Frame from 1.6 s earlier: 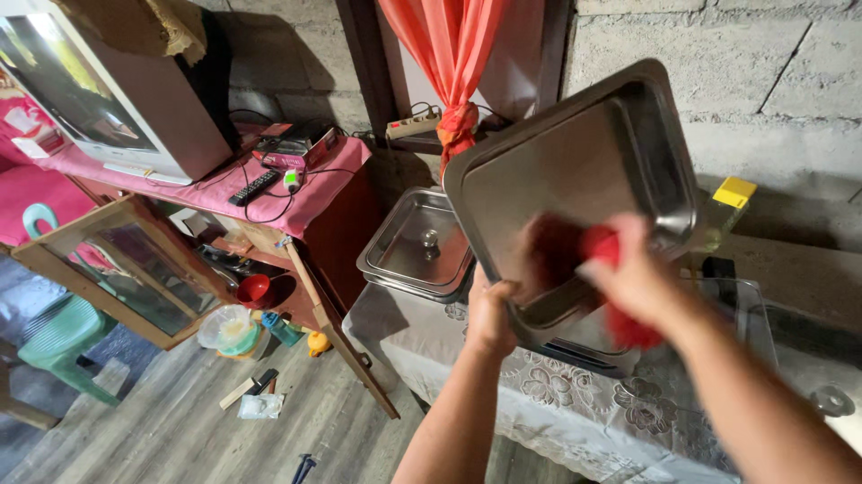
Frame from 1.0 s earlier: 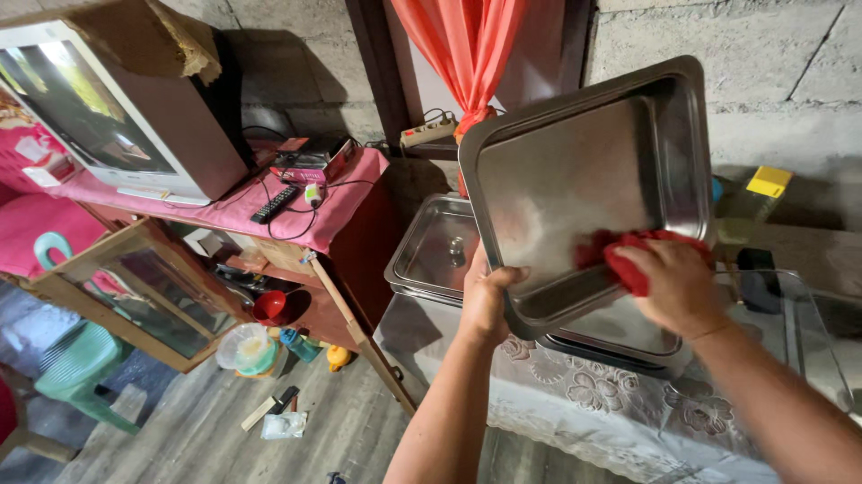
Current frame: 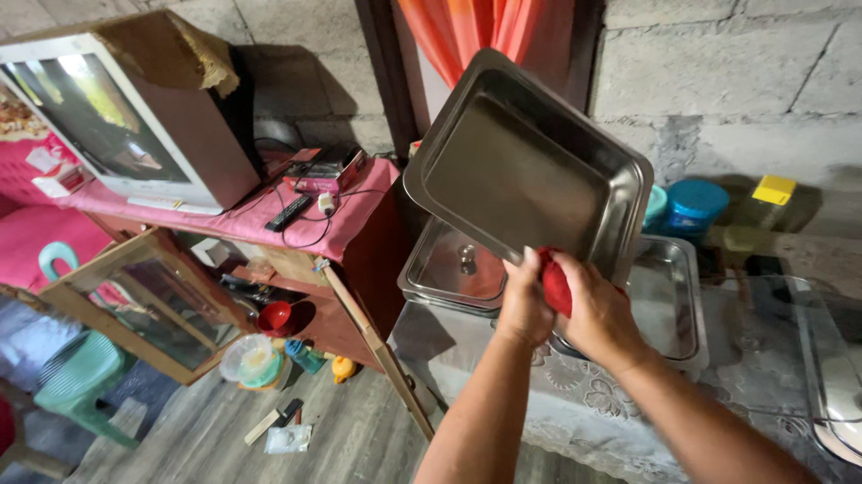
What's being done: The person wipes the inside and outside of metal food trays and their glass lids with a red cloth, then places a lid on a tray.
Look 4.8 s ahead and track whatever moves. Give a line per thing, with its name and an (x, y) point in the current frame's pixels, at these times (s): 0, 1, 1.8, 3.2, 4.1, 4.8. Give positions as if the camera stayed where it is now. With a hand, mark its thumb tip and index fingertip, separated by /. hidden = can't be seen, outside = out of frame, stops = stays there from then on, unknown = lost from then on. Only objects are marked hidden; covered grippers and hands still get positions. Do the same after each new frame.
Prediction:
rectangular stainless steel food tray: (528, 175) (562, 209) (537, 169) (556, 207) (503, 227) (432, 199)
red cloth: (558, 282) (619, 294) (568, 290) (568, 314) (564, 314) (436, 311)
left hand: (531, 252)/(527, 233) (516, 249)/(522, 238) (503, 262)/(494, 240) (537, 262)/(513, 239) (446, 275)/(439, 247) (409, 287)/(391, 254)
right hand: (554, 298)/(559, 252) (617, 315)/(598, 285) (570, 310)/(554, 288) (568, 331)/(573, 284) (560, 344)/(537, 308) (442, 314)/(430, 287)

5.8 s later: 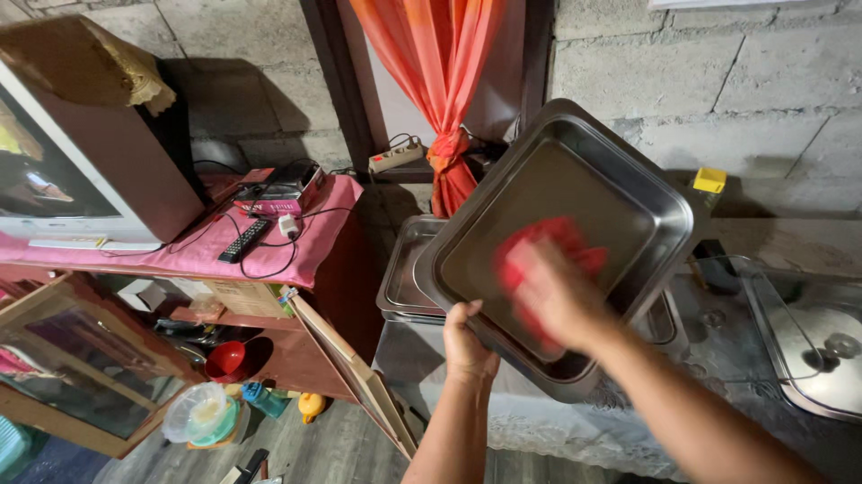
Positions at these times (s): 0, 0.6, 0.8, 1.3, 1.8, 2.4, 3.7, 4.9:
rectangular stainless steel food tray: (560, 245) (554, 247) (536, 254) (541, 249) (560, 258) (537, 250) (494, 230) (494, 236)
red cloth: (541, 269) (495, 282) (533, 231) (532, 183) (569, 179) (485, 281) (545, 235) (476, 289)
left hand: (473, 302)/(485, 292) (452, 321)/(466, 303) (443, 332)/(456, 309) (447, 331)/(459, 306) (463, 336)/(467, 299) (396, 304)/(433, 282) (418, 311)/(405, 274) (403, 311)/(402, 284)
right hand: (528, 282)/(526, 245) (493, 328)/(476, 298) (515, 262)/(508, 247) (513, 230)/(502, 197) (520, 174)/(543, 141) (471, 343)/(442, 325) (533, 235)/(555, 219) (449, 335)/(428, 292)

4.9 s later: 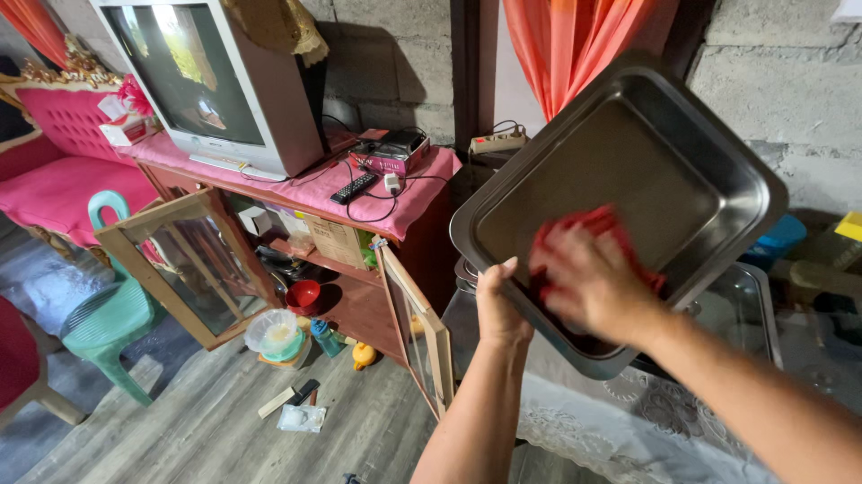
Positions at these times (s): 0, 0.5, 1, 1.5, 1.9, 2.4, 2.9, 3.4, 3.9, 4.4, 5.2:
rectangular stainless steel food tray: (617, 212) (653, 228) (604, 205) (578, 182) (665, 165) (571, 221) (585, 258) (608, 261) (595, 266) (617, 259) (579, 272)
red cloth: (587, 258) (612, 195) (586, 324) (589, 319) (700, 307) (678, 360) (574, 232) (642, 190) (569, 242) (714, 195) (609, 274)
left hand: (509, 264)/(511, 242) (526, 277)/(529, 251) (494, 256)/(502, 240) (540, 223)/(504, 190) (491, 244)/(505, 254) (422, 237)/(460, 221) (516, 234)/(549, 244) (519, 237)/(547, 260) (524, 240)/(558, 258) (524, 254)/(555, 275) (559, 215)/(557, 252)
right hand: (548, 297)/(539, 251) (603, 164)/(615, 145) (550, 307)/(540, 300) (581, 323)/(583, 300) (724, 268)/(733, 223) (690, 300)/(668, 299) (564, 229)/(591, 202) (656, 149)/(659, 154) (557, 266)/(552, 230) (705, 146)/(674, 132) (584, 232)/(560, 206)

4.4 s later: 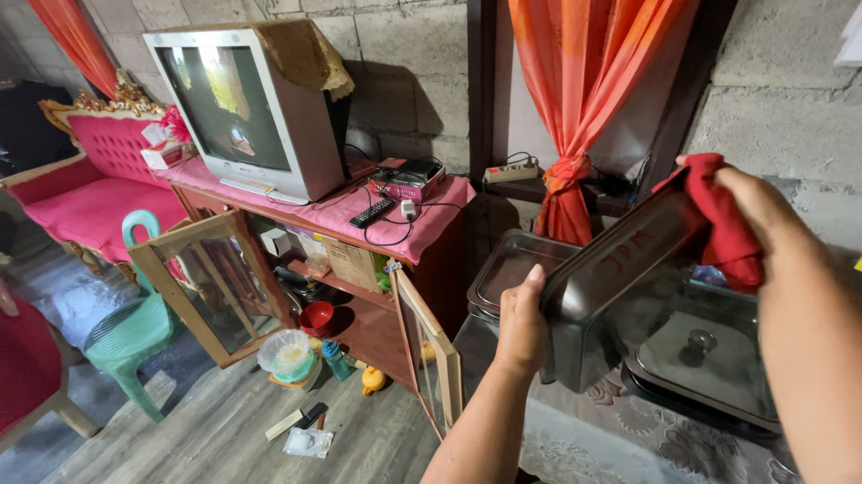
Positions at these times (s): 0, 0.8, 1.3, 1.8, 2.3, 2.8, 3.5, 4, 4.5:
rectangular stainless steel food tray: (626, 280) (589, 290) (611, 293) (640, 292) (653, 280) (615, 291) (596, 294) (610, 282) (628, 268)
red cloth: (721, 222) (618, 292) (593, 301) (704, 243) (797, 227) (626, 308) (608, 254) (659, 232) (730, 220)
left hand: (537, 270)/(566, 292) (570, 235)/(568, 271) (534, 249)/(568, 279) (562, 274)/(585, 288) (531, 295)/(559, 293) (575, 242)/(596, 267) (528, 248)/(559, 261) (547, 256)/(574, 271) (529, 286)/(561, 290)
right hand: (710, 175)/(680, 163) (594, 251)/(570, 226) (575, 256)/(578, 240) (707, 205)/(709, 187) (794, 175)/(767, 160) (593, 261)/(573, 230) (583, 244)/(607, 219) (649, 209)/(649, 187) (712, 186)/(694, 157)

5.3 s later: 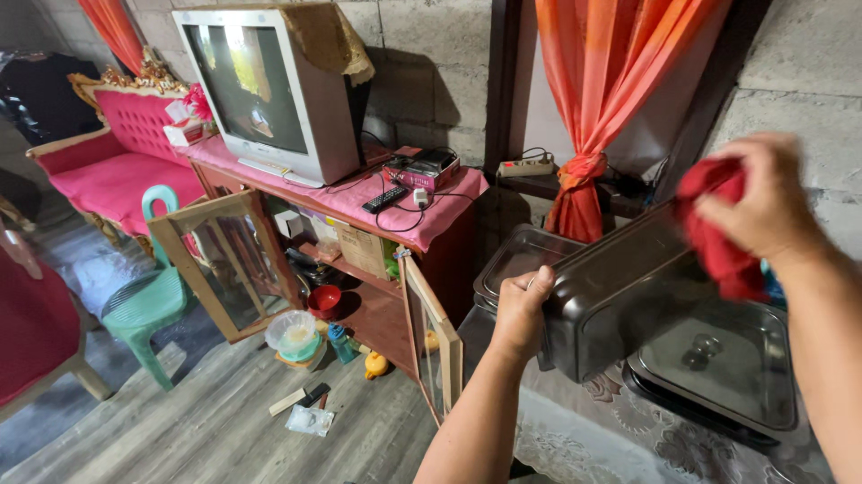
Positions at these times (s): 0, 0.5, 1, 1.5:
rectangular stainless steel food tray: (633, 289) (658, 277) (659, 275) (650, 220)
red cloth: (717, 226) (611, 282) (776, 201) (680, 260)
left hand: (550, 266)/(560, 294) (546, 262)/(575, 269) (551, 282)/(563, 271) (520, 259)/(543, 246)
right hand: (707, 196)/(726, 162) (571, 299)/(580, 258) (786, 158)/(783, 153) (650, 267)/(665, 222)

